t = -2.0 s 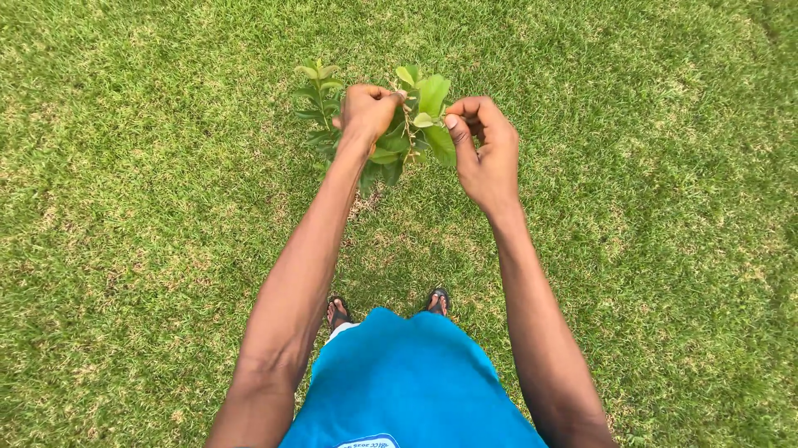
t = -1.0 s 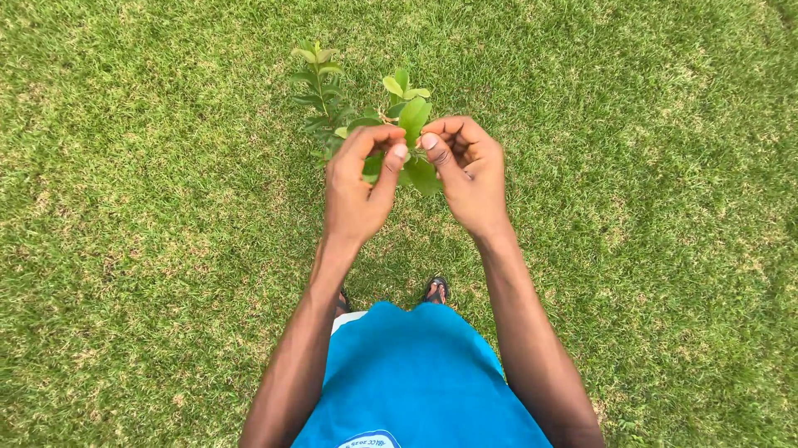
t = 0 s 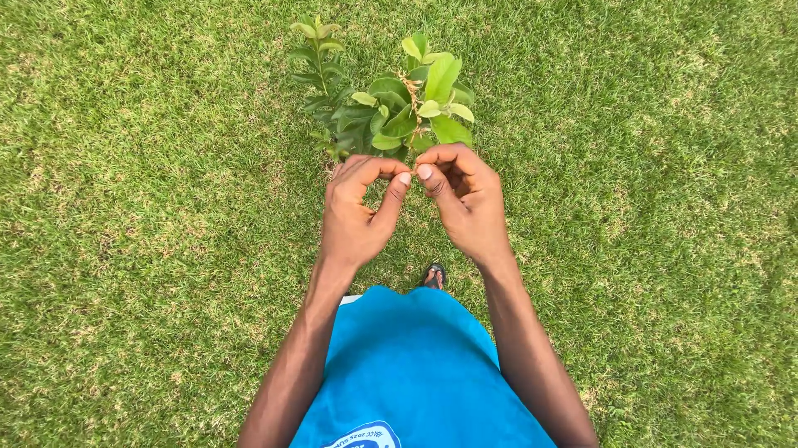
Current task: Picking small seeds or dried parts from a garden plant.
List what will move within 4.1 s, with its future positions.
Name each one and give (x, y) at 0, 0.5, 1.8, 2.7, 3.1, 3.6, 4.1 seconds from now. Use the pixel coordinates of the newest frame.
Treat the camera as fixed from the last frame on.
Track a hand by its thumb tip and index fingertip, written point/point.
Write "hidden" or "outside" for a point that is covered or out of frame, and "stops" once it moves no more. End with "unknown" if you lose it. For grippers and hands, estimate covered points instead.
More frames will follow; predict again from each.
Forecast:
small dried twig piece: (414, 172) (413, 190) (421, 198) (422, 182) (436, 184) (420, 198) (408, 205)
left hand: (405, 175)/(402, 169) (408, 193)/(415, 197) (415, 204)/(414, 202) (398, 193)/(393, 203) (403, 196)/(405, 153) (412, 204)/(411, 192) (407, 206)/(401, 202)
right hand: (422, 171)/(422, 164) (423, 191)/(424, 184) (426, 202)/(432, 195) (430, 179)/(431, 172) (445, 179)/(443, 177) (427, 194)/(427, 189) (417, 201)/(419, 195)

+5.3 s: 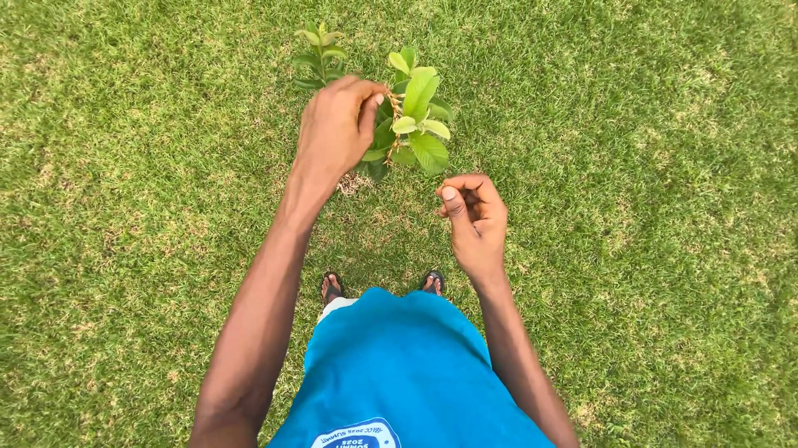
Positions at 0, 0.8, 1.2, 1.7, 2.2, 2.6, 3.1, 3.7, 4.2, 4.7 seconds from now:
small dried twig piece: (440, 189) (421, 186) (422, 189) (419, 195) (395, 192) (364, 198) (356, 189) (409, 187) (411, 206) (394, 207)
left hand: (371, 101)/(381, 94) (382, 191)/(387, 200) (405, 194)/(407, 184) (376, 178)/(380, 187) (360, 184)/(355, 173) (360, 216)/(376, 195) (353, 220)/(376, 208) (394, 216)/(398, 206) (367, 204)/(378, 226) (387, 210)/(391, 202)
right hand: (447, 191)/(447, 186) (439, 186)/(420, 176) (428, 194)/(420, 185) (424, 197)/(420, 190) (401, 197)/(395, 187) (373, 202)/(369, 194) (367, 197)/(364, 185) (420, 195)/(418, 184) (417, 211)/(415, 201) (407, 210)/(399, 200)

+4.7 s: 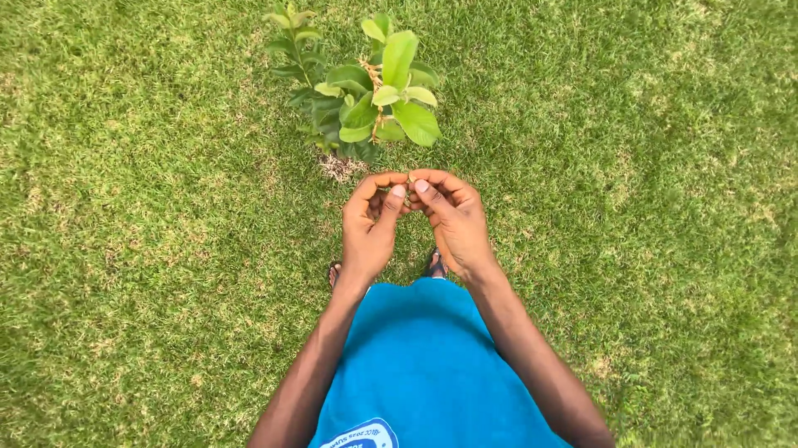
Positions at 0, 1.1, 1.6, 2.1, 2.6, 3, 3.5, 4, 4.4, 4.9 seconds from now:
small dried twig piece: (409, 185) (422, 207) (424, 208) (407, 205) (410, 200) (409, 208) (380, 215) (358, 220) (379, 214) (400, 221)
left hand: (402, 189)/(405, 180) (417, 212)/(412, 207) (418, 216)/(416, 208) (405, 211)/(403, 206) (408, 206)/(408, 202) (404, 209)/(400, 210) (383, 219)/(382, 212) (363, 223)/(363, 219) (382, 219)/(381, 215) (405, 221)/(401, 221)
right hand: (423, 186)/(413, 177) (430, 212)/(425, 199) (430, 210)/(428, 204) (414, 209)/(411, 204) (421, 203)/(413, 200) (419, 210)/(412, 204) (398, 218)/(394, 217) (378, 227)/(376, 225) (392, 221)/(391, 220) (414, 224)/(416, 226)

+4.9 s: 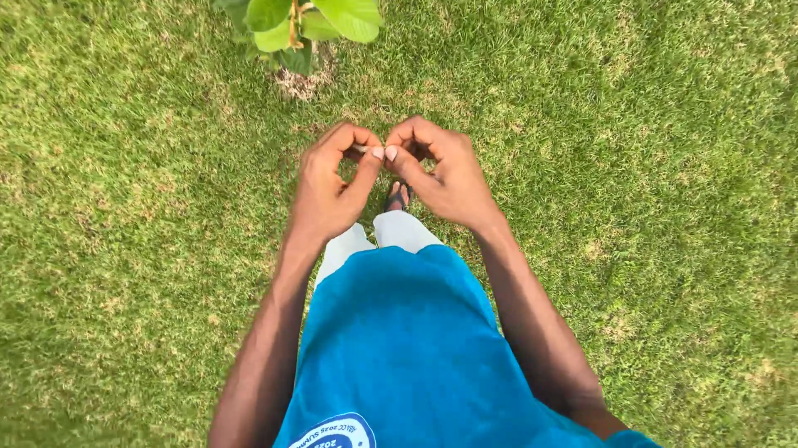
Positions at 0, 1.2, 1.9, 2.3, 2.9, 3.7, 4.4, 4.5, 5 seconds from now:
small dried twig piece: (372, 149) (417, 125) (381, 124) (339, 111) (362, 122) (405, 96) (411, 101) (409, 100) (382, 91)
left hand: (377, 149)/(373, 149) (426, 126)/(414, 125) (378, 122)/(380, 127) (331, 114)/(339, 113) (355, 128)/(364, 128) (400, 103)/(402, 98) (407, 106)/(406, 102) (406, 103)/(404, 102) (388, 89)/(389, 92)
right hand: (389, 151)/(391, 153) (431, 129)/(432, 114) (388, 124)/(390, 123) (389, 90)/(379, 93) (410, 110)/(408, 87) (413, 101)/(414, 96) (416, 107)/(416, 99) (415, 106)/(415, 99) (405, 91)/(408, 83)

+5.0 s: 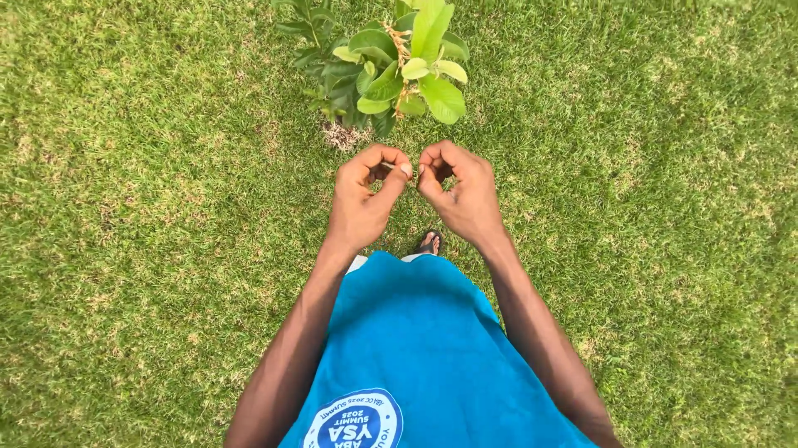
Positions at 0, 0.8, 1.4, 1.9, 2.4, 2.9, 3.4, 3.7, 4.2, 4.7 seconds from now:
small dried twig piece: (401, 168) (392, 161) (407, 164) (412, 160) (414, 152) (412, 144) (412, 139) (405, 134) (426, 142) (430, 158)
left hand: (407, 168)/(408, 170) (383, 165)/(393, 160) (401, 167)/(406, 161) (408, 164)/(405, 155) (409, 157)/(412, 158) (407, 148)/(409, 150) (405, 141)/(411, 145) (399, 140)/(406, 137) (419, 150)/(422, 144) (425, 161)/(424, 155)
right hand: (421, 172)/(425, 166) (427, 169)/(448, 117) (412, 172)/(413, 162) (418, 163)/(423, 158) (419, 160)/(421, 155) (417, 150)/(419, 148) (421, 143)/(420, 145) (468, 126)/(461, 124) (471, 149)/(469, 109) (439, 162)/(440, 151)

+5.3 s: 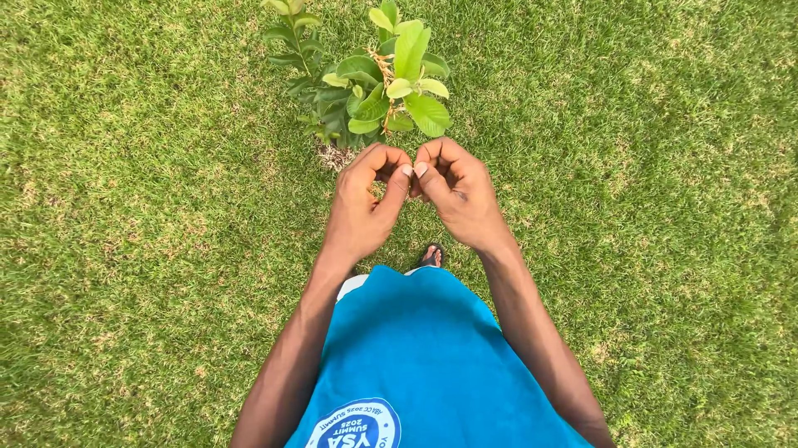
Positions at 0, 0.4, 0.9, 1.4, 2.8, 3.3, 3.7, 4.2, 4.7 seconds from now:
small dried twig piece: (413, 165) (411, 152) (416, 148) (417, 141) (420, 155) (417, 156) (418, 163) (411, 151) (409, 143)
left hand: (410, 170)/(409, 172) (402, 154)/(405, 155) (409, 152)/(414, 146) (411, 149)/(415, 141) (418, 163)/(418, 153) (411, 159)/(409, 155) (412, 165)/(410, 158) (407, 156)/(409, 153) (404, 150)/(405, 146)
right hand: (419, 167)/(417, 169) (449, 161)/(445, 162) (513, 113)/(492, 106) (528, 99)/(496, 111) (426, 160)/(440, 112) (425, 165)/(428, 133) (424, 169)/(426, 163) (440, 163)/(440, 159) (445, 154)/(444, 155)

